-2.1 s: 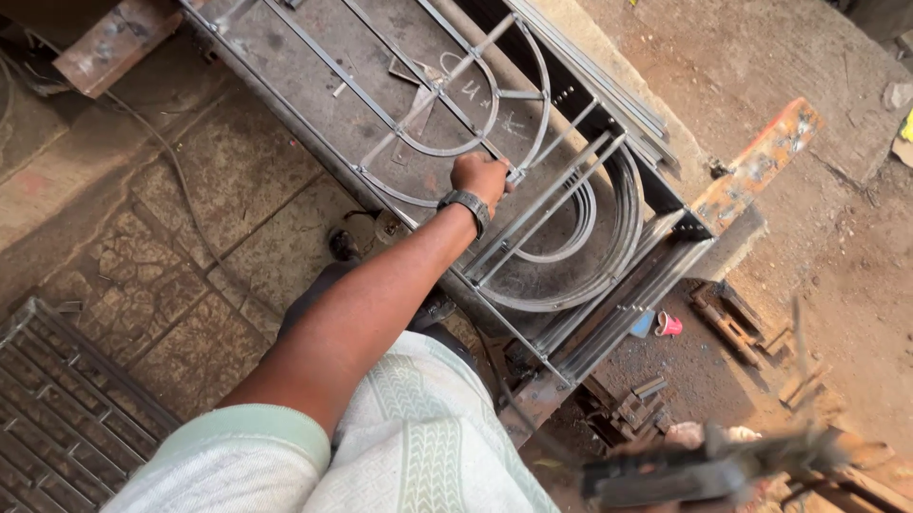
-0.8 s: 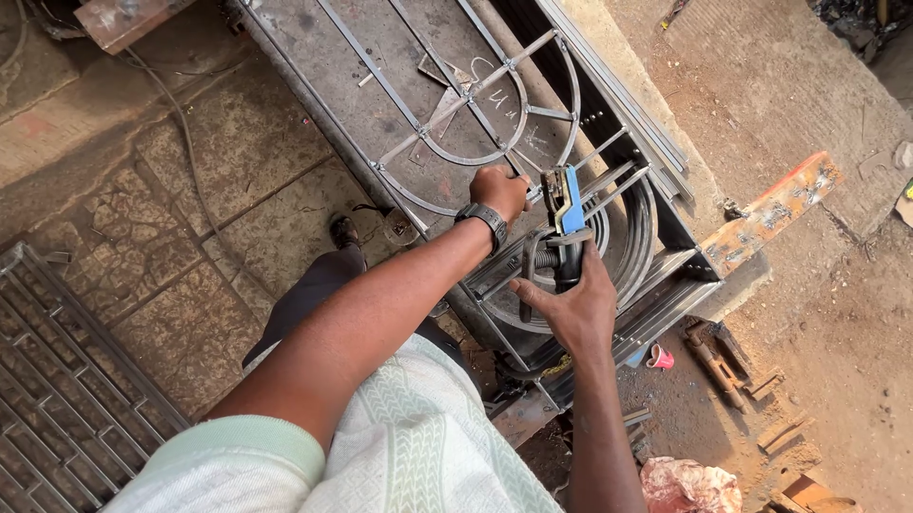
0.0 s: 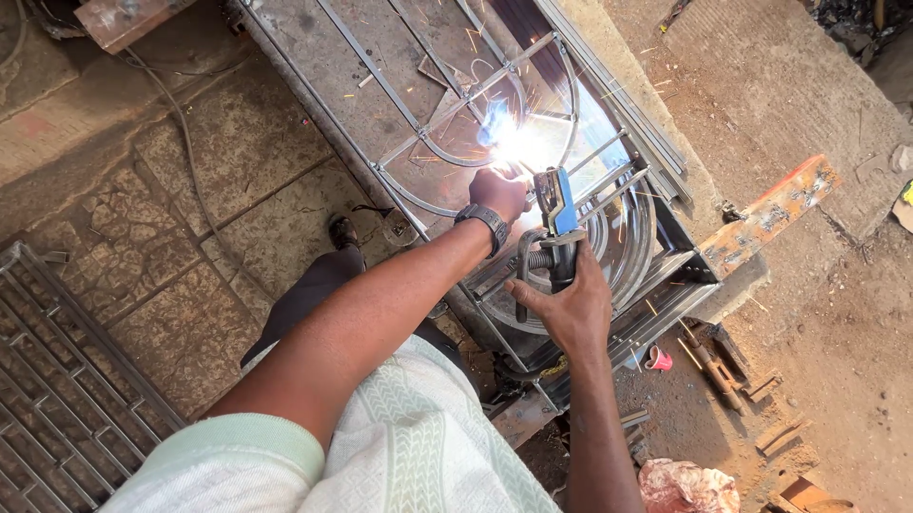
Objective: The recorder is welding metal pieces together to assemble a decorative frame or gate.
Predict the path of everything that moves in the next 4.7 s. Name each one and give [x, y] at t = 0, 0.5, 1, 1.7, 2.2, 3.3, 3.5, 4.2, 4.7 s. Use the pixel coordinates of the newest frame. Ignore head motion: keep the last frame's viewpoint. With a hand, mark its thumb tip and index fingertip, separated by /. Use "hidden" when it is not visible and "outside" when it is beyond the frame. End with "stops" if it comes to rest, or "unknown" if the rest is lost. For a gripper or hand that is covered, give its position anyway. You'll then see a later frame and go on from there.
blue and black welding electrode holder: [558, 228] [571, 228] [589, 272] [580, 274] [574, 272] [568, 273] [566, 272] [555, 229] [548, 224]
left hand: [526, 181]/[526, 188] [527, 182]/[526, 193] [527, 178]/[524, 185] [529, 178]/[526, 184] [507, 183]/[508, 179] [484, 255]/[486, 249] [499, 284]/[500, 273] [514, 298]/[525, 279] [510, 289]/[516, 269]
right hand: [503, 290]/[583, 238] [517, 283]/[566, 244] [522, 320]/[609, 290] [515, 320]/[587, 283] [511, 320]/[588, 283] [508, 321]/[588, 279] [507, 319]/[590, 279] [501, 279]/[581, 233] [496, 276]/[577, 229]

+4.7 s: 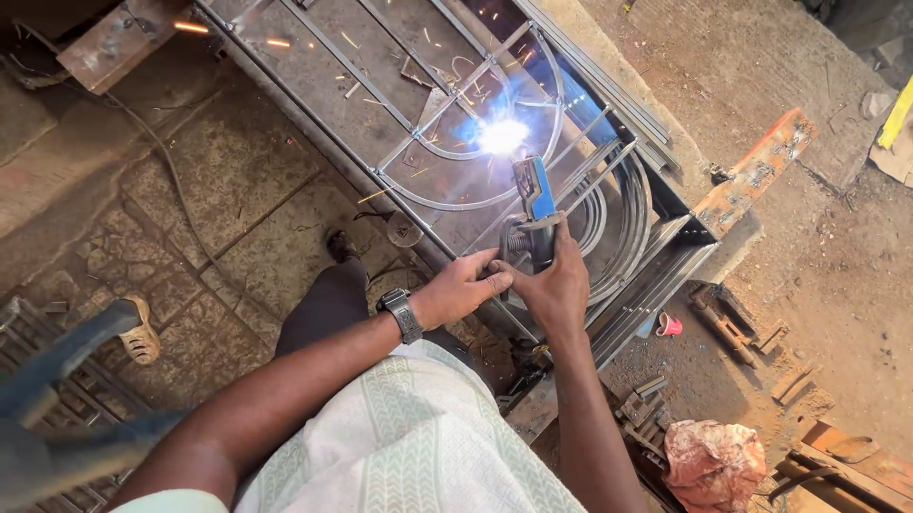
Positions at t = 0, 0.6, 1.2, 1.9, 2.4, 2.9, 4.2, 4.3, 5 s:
blue and black welding electrode holder: [536, 211] [532, 212] [548, 239] outside [499, 332] [503, 336] [560, 339] [557, 336] [555, 329]
short rusty metal bar: hidden hidden hidden [630, 345] hidden hidden [445, 164] [448, 168] [451, 161]
left hand: [509, 279]/[512, 259] [506, 276]/[512, 260] [488, 277]/[495, 286] [614, 347]/[614, 331] [547, 280]/[552, 278] unknown
right hand: [493, 269]/[565, 211] [495, 265]/[564, 211] [492, 278]/[567, 249] outside/[561, 498] [473, 318]/[468, 306] [461, 300]/[469, 296] [551, 340]/[556, 325] [549, 335]/[556, 321] [548, 329]/[555, 313]

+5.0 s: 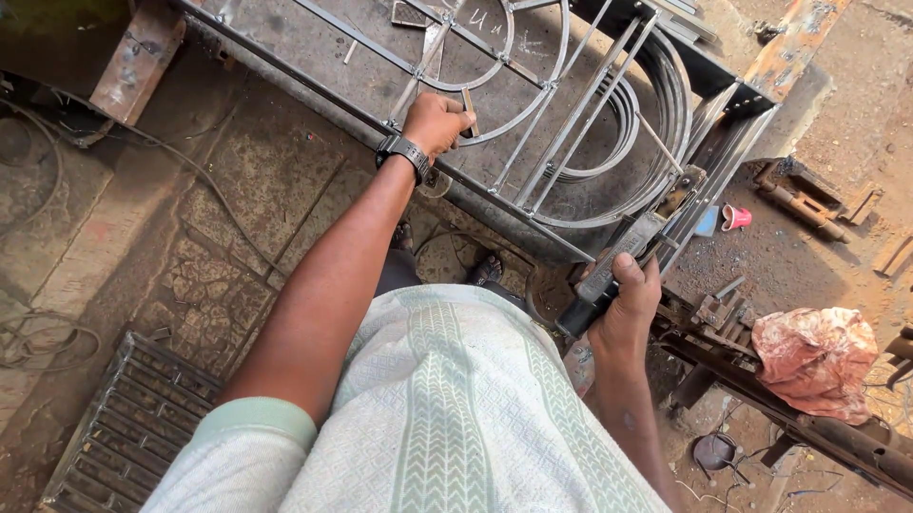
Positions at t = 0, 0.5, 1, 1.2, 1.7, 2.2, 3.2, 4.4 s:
blue and black welding electrode holder: [631, 249] [636, 263] [743, 372] [732, 428] [612, 374] [637, 362] hidden hidden
short rusty metal bar: [469, 113] [476, 109] [486, 134] [468, 147] [453, 145] [387, 167] hidden hidden
short grey metal bar: hidden hidden hidden hidden hidden [758, 298] [493, 99] [488, 103]
left hand: [473, 117]/[469, 121] [478, 114]/[476, 116] [493, 134]/[490, 139] [477, 148]/[472, 151] [456, 145]/[453, 149] [394, 170]/[392, 168] [492, 119]/[492, 114] [490, 123]/[485, 112]
right hand: [620, 257]/[623, 239] [620, 271]/[623, 253] [751, 366]/[712, 348] [766, 427]/[729, 408] [629, 367]/[622, 367] [747, 303]/[756, 309] [495, 104]/[504, 95] [488, 109]/[496, 106]

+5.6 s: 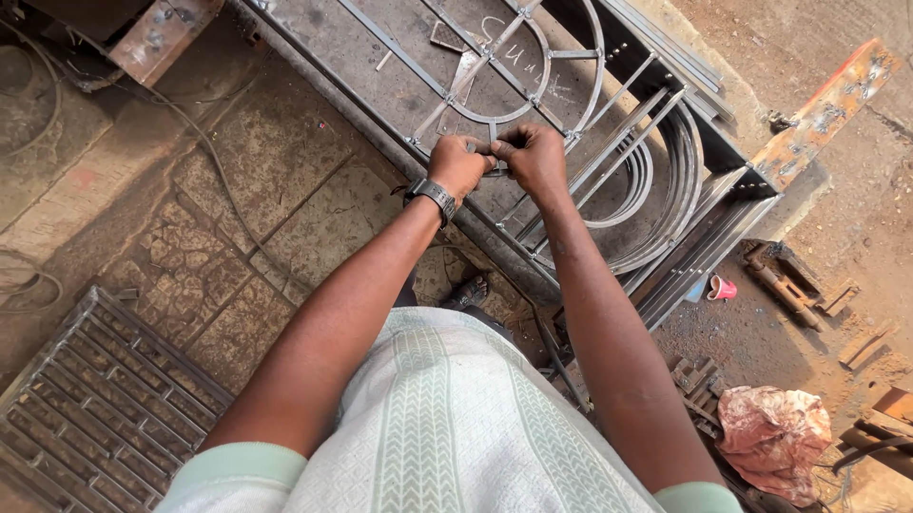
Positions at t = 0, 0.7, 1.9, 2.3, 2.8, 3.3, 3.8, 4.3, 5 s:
steel try square: [466, 60] [466, 60] [448, 87] [469, 107] [428, 77] [355, 4] [579, 97] [519, 190] [532, 178]
short grey metal bar: [494, 141] [512, 155] hidden hidden hidden hidden [473, 150] [485, 152] [486, 152]
left hand: [494, 161]/[490, 151] [510, 168]/[501, 154] [488, 180]/[481, 187] [495, 191]/[483, 209] [496, 181]/[484, 200] [481, 154]/[477, 160] [472, 164]/[471, 161] [486, 153]/[482, 157] [485, 151]/[482, 154]
right hand: [493, 145]/[498, 145] [727, 341]/[739, 332] [426, 91]/[436, 103] [462, 145]/[470, 146] [419, 91]/[431, 94] [353, 3]/[358, 7] [548, 128]/[559, 124] [519, 229]/[531, 194] [519, 208]/[530, 191]

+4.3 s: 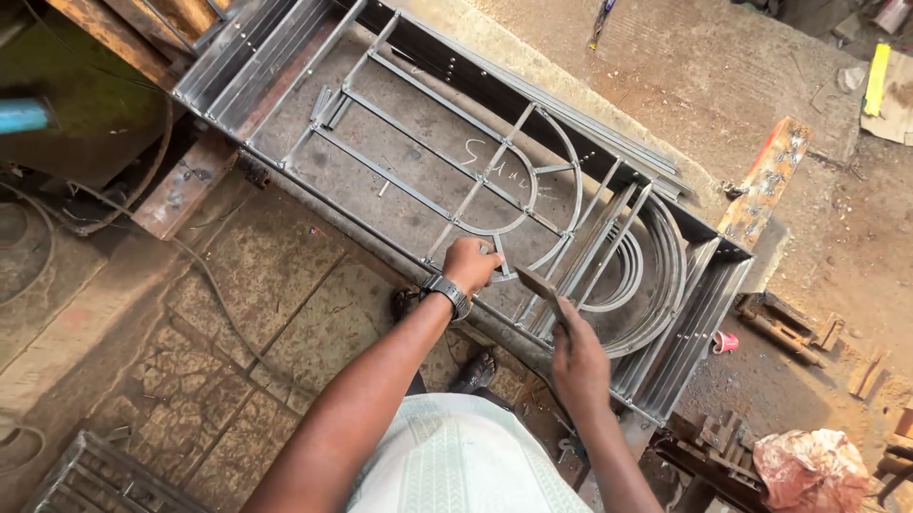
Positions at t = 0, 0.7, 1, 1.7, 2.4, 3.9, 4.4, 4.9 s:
steel try square: [546, 292] [557, 281] [552, 271] [532, 274] [528, 279] [518, 280] [524, 277] [562, 268]
right hand: [558, 332]/[564, 299] [557, 314]/[562, 297] [550, 319]/[552, 302] [531, 320]/[530, 305] [528, 326]/[530, 308] [518, 325]/[515, 311] [523, 323]/[521, 317] [591, 291]/[584, 284]

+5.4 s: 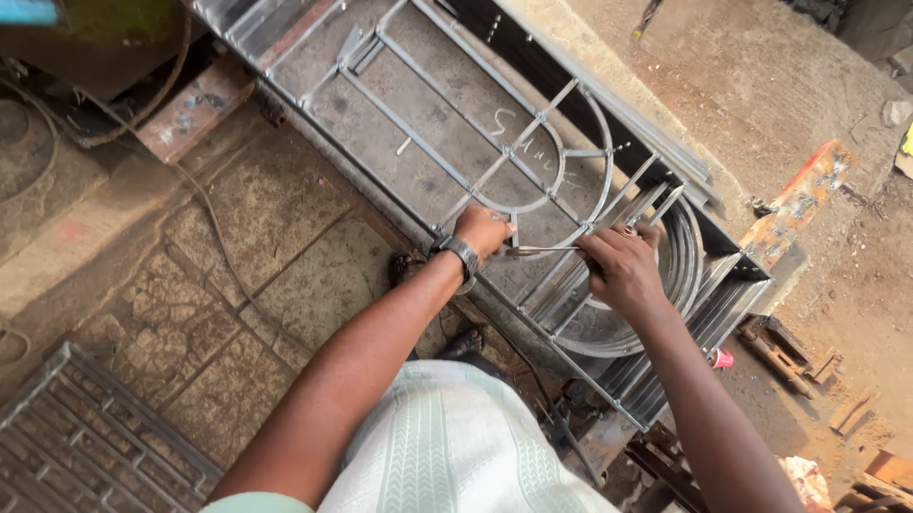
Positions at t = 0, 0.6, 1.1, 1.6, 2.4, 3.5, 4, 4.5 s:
steel try square: [545, 249] [555, 253] [555, 248] [557, 257] [562, 188] [554, 258] [546, 256] [546, 248]
right hand: [590, 254]/[580, 245] [608, 251]/[597, 251] [609, 256]/[600, 249] [608, 259]/[595, 251] [608, 200]/[599, 183] [598, 256]/[592, 243] [589, 262]/[579, 255] [589, 253]/[580, 252]

